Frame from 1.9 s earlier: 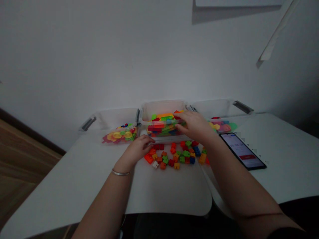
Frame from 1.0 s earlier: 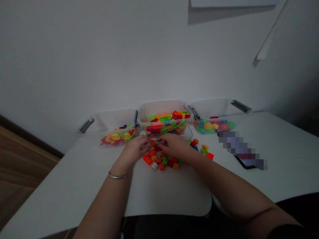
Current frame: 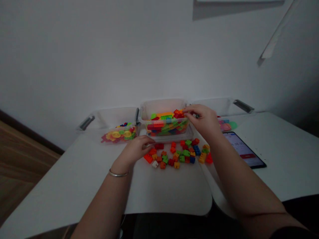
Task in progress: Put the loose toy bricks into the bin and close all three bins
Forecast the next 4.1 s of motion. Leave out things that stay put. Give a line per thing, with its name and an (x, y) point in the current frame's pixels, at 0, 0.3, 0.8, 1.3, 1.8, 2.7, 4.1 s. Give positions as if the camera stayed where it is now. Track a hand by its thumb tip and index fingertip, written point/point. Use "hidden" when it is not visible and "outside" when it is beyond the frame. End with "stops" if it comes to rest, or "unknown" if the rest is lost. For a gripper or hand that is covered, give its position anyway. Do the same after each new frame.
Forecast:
small red brick: (181, 115) (176, 115) (175, 115) (175, 115) (175, 115) (175, 115) hidden
small red brick: (157, 146) (157, 146) (157, 146) (155, 147) (158, 144) (181, 114) hidden
orange square brick: (153, 151) (153, 151) (153, 151) (153, 151) (153, 151) (153, 151) (154, 141)
right hand: (186, 113)/(181, 113) (181, 118)/(178, 121) (179, 119)/(177, 120) (165, 134)/(164, 134) (160, 144)/(159, 142) (187, 114)/(183, 114) (171, 126)/(168, 127)

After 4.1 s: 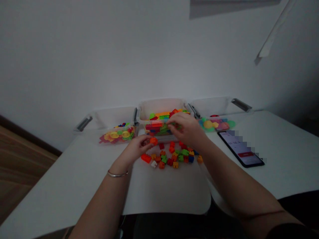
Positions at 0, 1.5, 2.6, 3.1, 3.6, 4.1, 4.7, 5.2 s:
orange square brick: (154, 141) (184, 109) (181, 112) stops
long red-orange brick: (146, 158) (146, 158) (146, 158) (146, 158) (146, 158) (147, 159) (149, 153) (151, 141)
left hand: (154, 144)/(154, 142) (154, 144)/(156, 141) (155, 143)/(155, 134) (157, 144)/(155, 135) (155, 144)/(155, 137) (148, 164)/(150, 156) (152, 157)/(151, 154) (155, 144)/(154, 140)
right hand: (170, 126)/(167, 126) (188, 112)/(186, 111) (158, 142)/(154, 138) (155, 149)/(154, 143) (162, 140)/(155, 138) (182, 118)/(173, 113) (173, 127)/(170, 119) (176, 123)/(167, 114)

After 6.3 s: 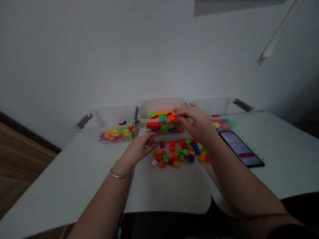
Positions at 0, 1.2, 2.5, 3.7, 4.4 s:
yellow-orange small brick: (156, 153) (156, 153) (157, 150) (158, 148) (158, 142)
left hand: (157, 145)/(158, 137) (154, 149)/(160, 143) (157, 152)/(158, 151) (158, 151)/(160, 145) (158, 145)/(158, 140)
right hand: (179, 118)/(173, 119) (177, 120)/(174, 115) (165, 147)/(162, 149) (175, 124)/(172, 118) (170, 128)/(165, 127)

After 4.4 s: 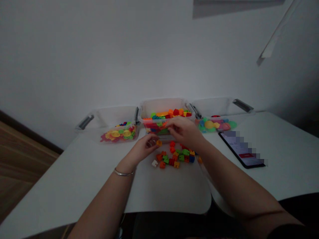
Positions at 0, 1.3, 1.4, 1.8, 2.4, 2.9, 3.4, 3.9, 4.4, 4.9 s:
yellow-orange small brick: (159, 143) (184, 108) (183, 109) hidden hidden hidden hidden hidden hidden hidden
small orange brick: (159, 157) (159, 157) (159, 157) (159, 157) (159, 155) (157, 142) (159, 139) (183, 112) (175, 111) (168, 111)
white brick: (155, 163) (155, 163) (155, 163) (155, 163) (155, 163) (155, 163) (155, 163) (155, 162) (156, 155) (155, 153)
left hand: (158, 145)/(159, 140) (160, 151)/(158, 151) (159, 151)/(158, 151) (158, 156)/(158, 152) (160, 156)/(161, 155) (159, 144)/(156, 141) (158, 140)/(155, 140) (158, 167)/(162, 155) (159, 158)/(160, 155) (157, 158)/(158, 153)
right hand: (170, 129)/(166, 127) (184, 115)/(176, 110) (183, 115)/(176, 111) (175, 121)/(171, 116) (178, 120)/(174, 110) (159, 148)/(155, 143) (159, 143)/(154, 138) (186, 114)/(179, 110) (181, 119)/(176, 113) (178, 120)/(174, 113)

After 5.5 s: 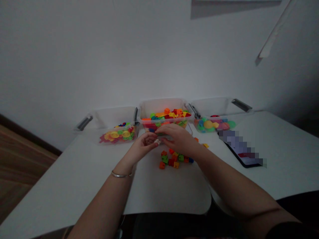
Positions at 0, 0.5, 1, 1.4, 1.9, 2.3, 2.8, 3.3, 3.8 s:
white brick: (157, 141) (167, 129) (178, 115) (178, 116) hidden hidden hidden hidden hidden
small orange brick: (164, 154) (164, 154) (164, 154) (164, 154) (164, 154) (163, 154) (163, 154) (162, 154) (167, 132)
green brick: (165, 159) (165, 159) (165, 159) (165, 159) (165, 159) (165, 157) (162, 152) stops
left hand: (160, 144)/(157, 138) (160, 144)/(156, 136) (161, 148)/(161, 141) (162, 163)/(166, 147) (163, 167)/(167, 149) (165, 167)/(170, 153) (162, 159)/(162, 148) (161, 159)/(161, 149) (159, 156)/(164, 146)
right hand: (162, 138)/(155, 135) (156, 146)/(151, 142) (180, 117)/(174, 113) (181, 117)/(176, 116) (176, 123)/(174, 121) (179, 119)/(175, 111) (167, 147)/(160, 150) (163, 154)/(161, 159) (170, 134)/(165, 132)

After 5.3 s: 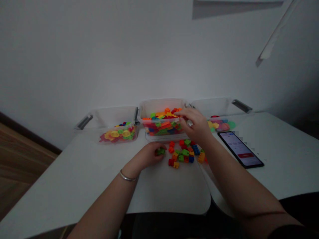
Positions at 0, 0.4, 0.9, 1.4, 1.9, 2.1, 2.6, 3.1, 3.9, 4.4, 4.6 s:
green brick: (161, 151) (161, 141) (163, 143) (174, 122) (183, 113) (178, 117) hidden hidden hidden hidden hidden
orange studded brick: hidden (154, 151) (155, 152) (154, 148) (154, 148) (154, 148) (155, 149) (156, 145) (156, 139) (161, 141) (160, 140)
small lime green brick: hidden hidden hidden (158, 142) (157, 143) (157, 142) (158, 145) (157, 140) (156, 139) (156, 138) (154, 136)
left hand: (161, 155)/(166, 150) (161, 143)/(159, 138) (162, 146)/(160, 140) (161, 142)/(158, 138) (159, 140)/(158, 139) (159, 140)/(158, 139) (161, 141)/(160, 139) (158, 139)/(156, 137) (159, 140)/(154, 139) (160, 141)/(159, 136) (157, 138)/(158, 134)
right hand: (180, 119)/(173, 116) (164, 143)/(154, 140) (162, 147)/(156, 144) (175, 124)/(168, 118) (183, 117)/(179, 106) (178, 122)/(172, 114) (174, 128)/(168, 117) (170, 130)/(168, 127) (157, 145)/(158, 141) (158, 144)/(159, 140) (159, 143)/(159, 140)

